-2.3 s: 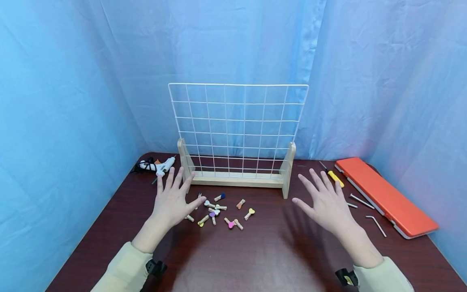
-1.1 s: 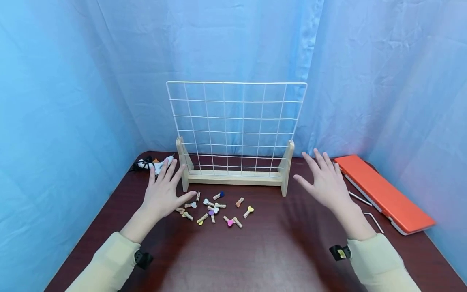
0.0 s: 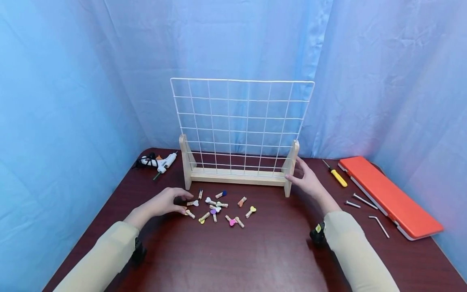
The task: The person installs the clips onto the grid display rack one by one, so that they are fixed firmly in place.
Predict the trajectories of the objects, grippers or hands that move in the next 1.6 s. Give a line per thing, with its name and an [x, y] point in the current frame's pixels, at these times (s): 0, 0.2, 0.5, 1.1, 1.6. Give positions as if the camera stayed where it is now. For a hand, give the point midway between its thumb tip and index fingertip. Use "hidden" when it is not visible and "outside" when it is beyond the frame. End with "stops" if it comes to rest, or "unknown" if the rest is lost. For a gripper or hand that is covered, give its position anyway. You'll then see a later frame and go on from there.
orange heart wooden clip: hidden [183, 208] [182, 209] [188, 187] [188, 152]

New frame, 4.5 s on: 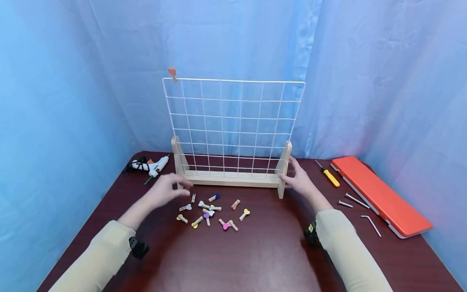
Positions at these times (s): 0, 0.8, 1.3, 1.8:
yellow heart wooden clip: [182, 218] [181, 220] [189, 195] [187, 136]

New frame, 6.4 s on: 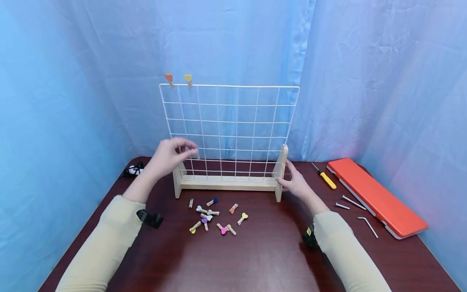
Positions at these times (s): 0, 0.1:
pale pink heart wooden clip: [196, 153] [196, 138]
left hand: [201, 150] [201, 140]

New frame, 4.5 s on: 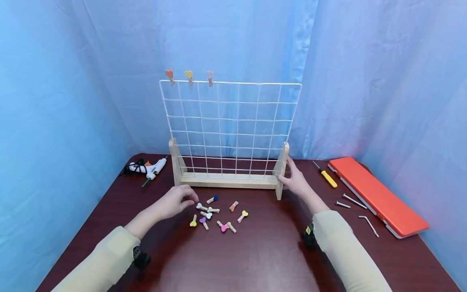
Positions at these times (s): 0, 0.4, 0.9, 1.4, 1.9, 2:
yellow heart wooden clip: [193, 221] [194, 220] [196, 217] [198, 192] [213, 162] [217, 151]
left hand: [201, 201] [200, 218] [203, 218] [205, 194] [217, 159] [220, 154]

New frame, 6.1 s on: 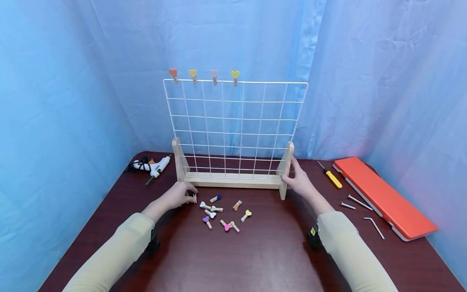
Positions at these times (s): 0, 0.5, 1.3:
navy heart wooden clip: [195, 198] [196, 200] [209, 162]
left hand: [202, 195] [202, 198] [213, 162]

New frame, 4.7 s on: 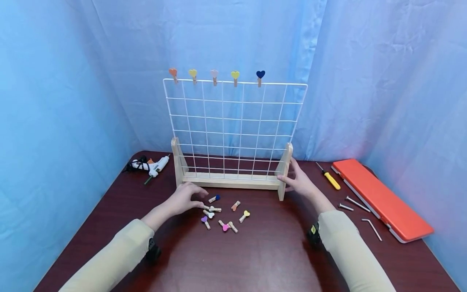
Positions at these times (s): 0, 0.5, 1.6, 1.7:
white heart wooden clip: [205, 207] [204, 208] [236, 139] [245, 123]

